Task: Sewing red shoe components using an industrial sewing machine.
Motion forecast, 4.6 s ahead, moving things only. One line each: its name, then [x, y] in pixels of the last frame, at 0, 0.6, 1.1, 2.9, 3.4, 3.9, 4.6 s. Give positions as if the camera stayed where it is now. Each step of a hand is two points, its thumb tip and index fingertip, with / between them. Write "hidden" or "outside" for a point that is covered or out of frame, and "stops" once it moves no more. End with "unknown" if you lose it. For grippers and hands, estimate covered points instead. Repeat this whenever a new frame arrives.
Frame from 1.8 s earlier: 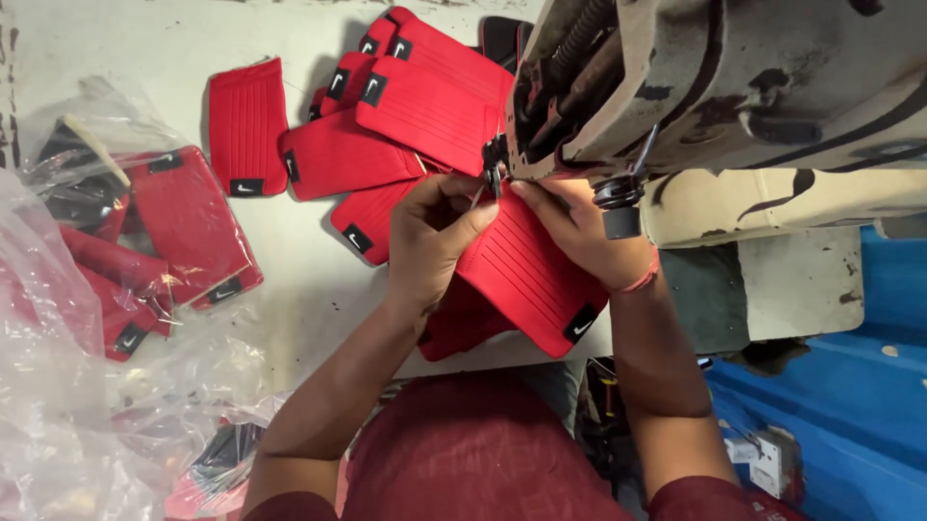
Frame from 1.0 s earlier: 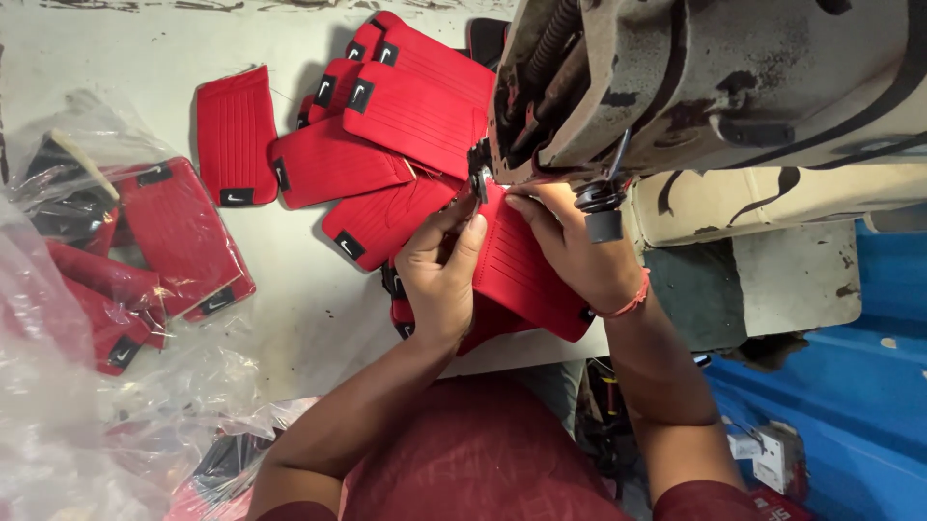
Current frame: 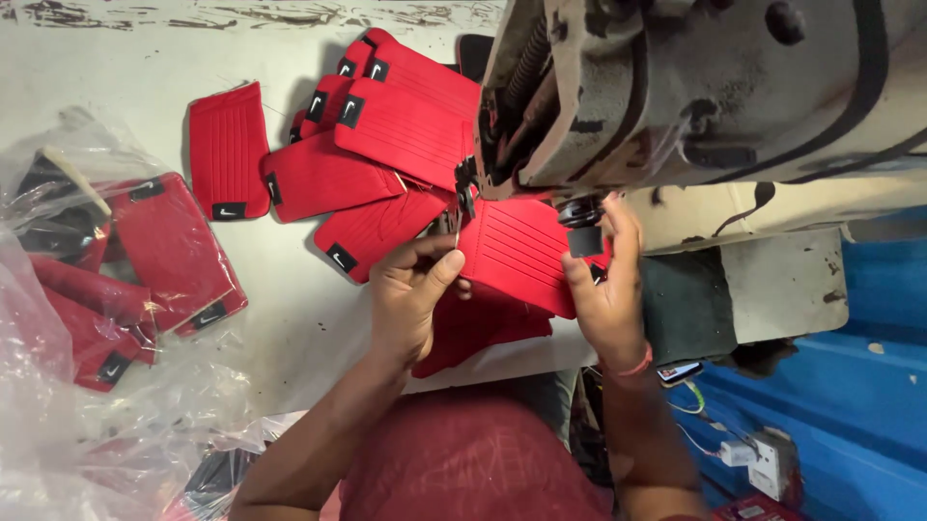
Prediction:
red ribbed shoe upper with black logo tag: [529, 256] [545, 232] [529, 207] [426, 142] [429, 160] [397, 220] [405, 230]
left hand: [454, 261]/[456, 244] [463, 237]/[461, 230] [449, 195]/[451, 190] [437, 202]/[437, 196] [403, 211]/[430, 200] [436, 253]/[417, 210] [450, 255]/[425, 215]
right hand: [567, 252]/[605, 200] [598, 247]/[628, 195] [598, 197]/[619, 153] unknown

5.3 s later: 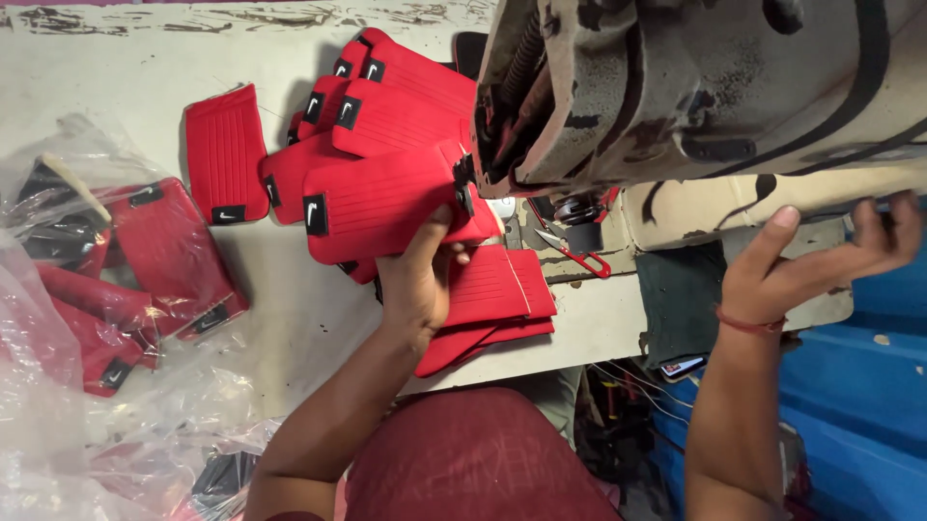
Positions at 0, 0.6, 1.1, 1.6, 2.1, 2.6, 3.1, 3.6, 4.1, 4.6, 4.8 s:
red ribbed shoe upper with black logo tag: [394, 203] [390, 180] [408, 162] [401, 140] [387, 169] stops
red ribbed shoe upper with black logo tag: [485, 285] [485, 285] [485, 285] [485, 285] [485, 285] [402, 337] [355, 201] [362, 204] [381, 177] [379, 167] [376, 165]
red-handled thread snips: [579, 258] [579, 258] [579, 258] [579, 258] [579, 258] [579, 258] [579, 258] [554, 257] [591, 260] hidden hidden
left hand: [441, 213]/[431, 195] [442, 190]/[445, 184] [452, 192]/[455, 190] [437, 165]/[435, 163] [412, 281]/[418, 304] [491, 382]/[489, 354] [414, 218]/[422, 213] [417, 224]/[425, 213] [421, 195]/[425, 191] [432, 208]/[436, 188] [424, 197]/[430, 183]

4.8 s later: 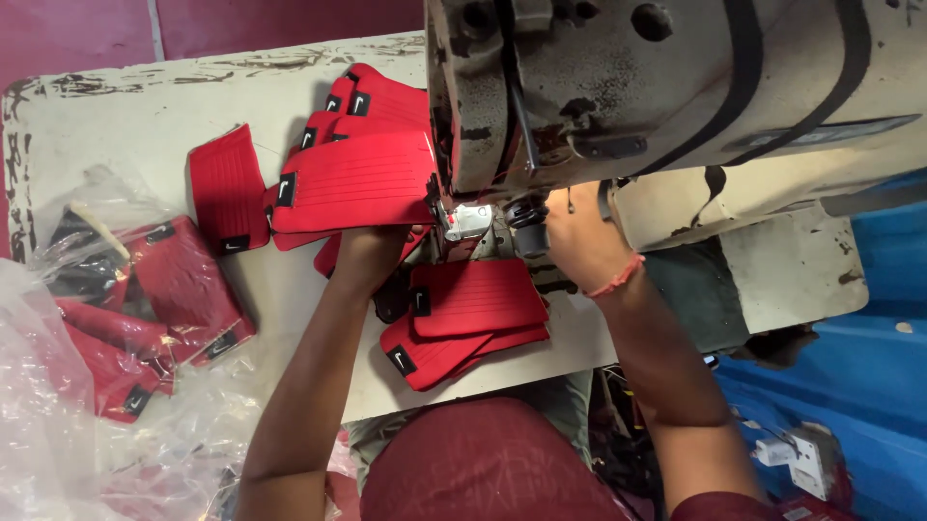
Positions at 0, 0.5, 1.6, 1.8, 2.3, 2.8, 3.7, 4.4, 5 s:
red ribbed shoe upper with black logo tag: [356, 181] [359, 188] [375, 210] [378, 209] [375, 200] [367, 197] [436, 330] [428, 314] [444, 315]
left hand: [416, 210]/[421, 196] [408, 195]/[427, 193] [425, 224]/[429, 209] [434, 228]/[439, 210] [423, 220]/[420, 188] [384, 208]/[377, 186] [378, 362]/[376, 336] [387, 268]/[392, 243] [407, 243]/[428, 226]
right hand: [564, 211]/[560, 195] [554, 226]/[555, 215] [524, 203]/[528, 185] [523, 211]/[543, 193] [521, 215]/[536, 201] [518, 222]/[541, 203] [487, 386]/[484, 317] [465, 370]/[476, 302] [488, 363]/[492, 297]

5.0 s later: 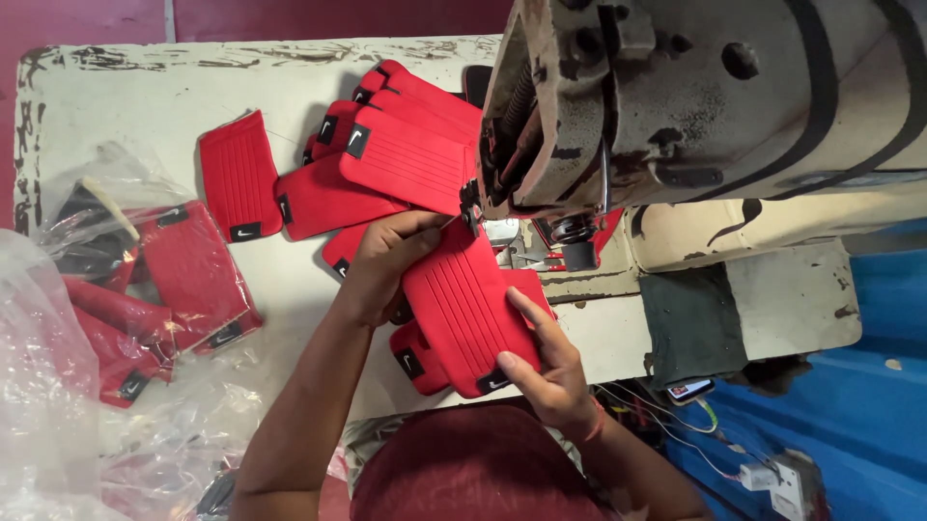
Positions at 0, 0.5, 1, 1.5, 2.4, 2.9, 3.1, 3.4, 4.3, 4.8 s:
red ribbed shoe upper with black logo tag: [468, 307] [460, 300] [538, 282] [550, 268] [531, 231] [524, 218] [521, 217] [521, 211] [429, 182] [420, 192]
left hand: [432, 233]/[452, 217] [431, 231]/[455, 216] [464, 266]/[460, 243] [472, 280]/[470, 256] [456, 213]/[452, 181] [465, 179]/[470, 193] [464, 172]/[473, 183] [461, 167]/[470, 171] [432, 231]/[440, 212] [441, 232]/[441, 216]
right hand: [504, 358]/[511, 293] [495, 358]/[506, 293] [584, 307]/[612, 254] [610, 285]/[648, 242] [601, 223]/[629, 187] [592, 211]/[619, 170] [592, 206]/[609, 179] [584, 198]/[606, 159] [506, 298]/[513, 266] [478, 309]/[479, 290]

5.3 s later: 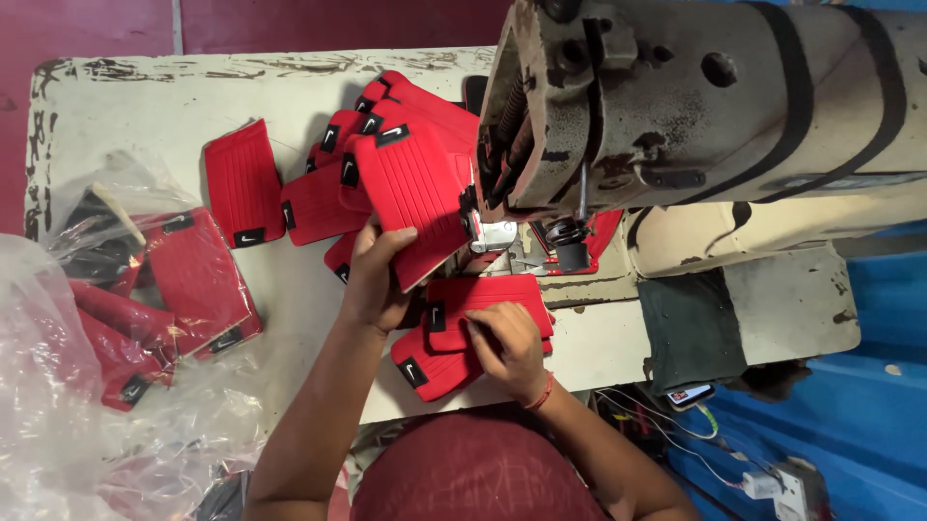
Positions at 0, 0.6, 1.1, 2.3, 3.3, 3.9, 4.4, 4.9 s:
red ribbed shoe upper with black logo tag: [413, 200] [423, 212] [406, 258] [402, 219] [403, 199] [390, 187] [515, 301] [547, 283]
left hand: [407, 231]/[413, 204] [398, 214]/[428, 209] [434, 278]/[427, 246] [428, 230]/[425, 212] [379, 216]/[379, 197] [315, 189]/[319, 147] [439, 318]/[436, 305] [477, 274]/[470, 237]
right hand: [473, 328]/[471, 315] [472, 331]/[470, 317] [472, 332]/[471, 317] [470, 330]/[468, 318] [471, 329]/[470, 316] [475, 334]/[475, 322] [558, 342]/[584, 289] [590, 320]/[624, 273]

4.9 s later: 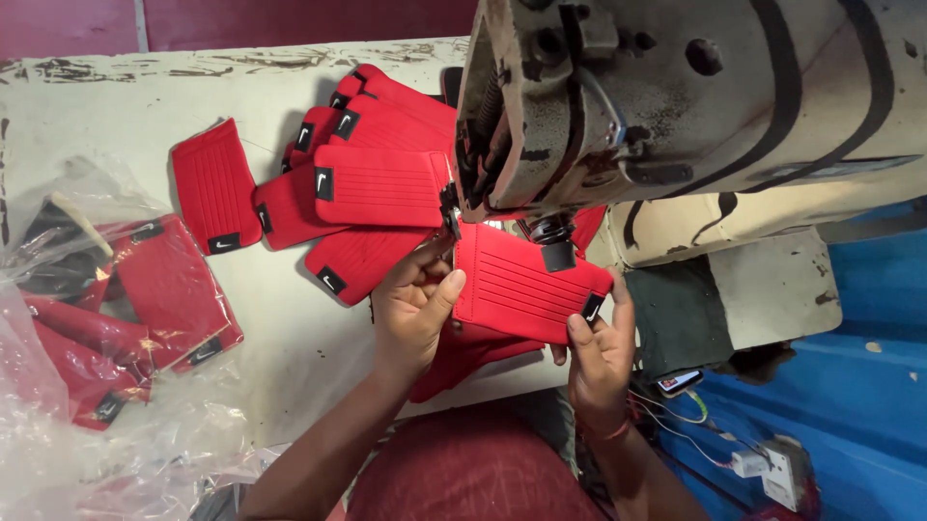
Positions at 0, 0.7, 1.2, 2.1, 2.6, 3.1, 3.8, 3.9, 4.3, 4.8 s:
red ribbed shoe upper with black logo tag: [530, 285] [533, 278] [525, 246] [495, 221] [412, 157] [409, 198] [377, 204] [374, 238] [384, 268] [390, 265]
left hand: [459, 280]/[450, 242] [449, 277]/[443, 256] [441, 245]/[439, 239] [438, 191]/[447, 193] [427, 216]/[434, 202] [412, 244]/[422, 239] [381, 224]/[388, 195] [387, 252]/[381, 215] [401, 283]/[399, 261] [415, 280]/[398, 250]
right hand: [576, 321]/[608, 272] [583, 306]/[626, 252] [582, 255]/[614, 200] [570, 204]/[588, 169] [559, 232]/[571, 195] [473, 316]/[471, 295] [474, 320]/[470, 310] stops

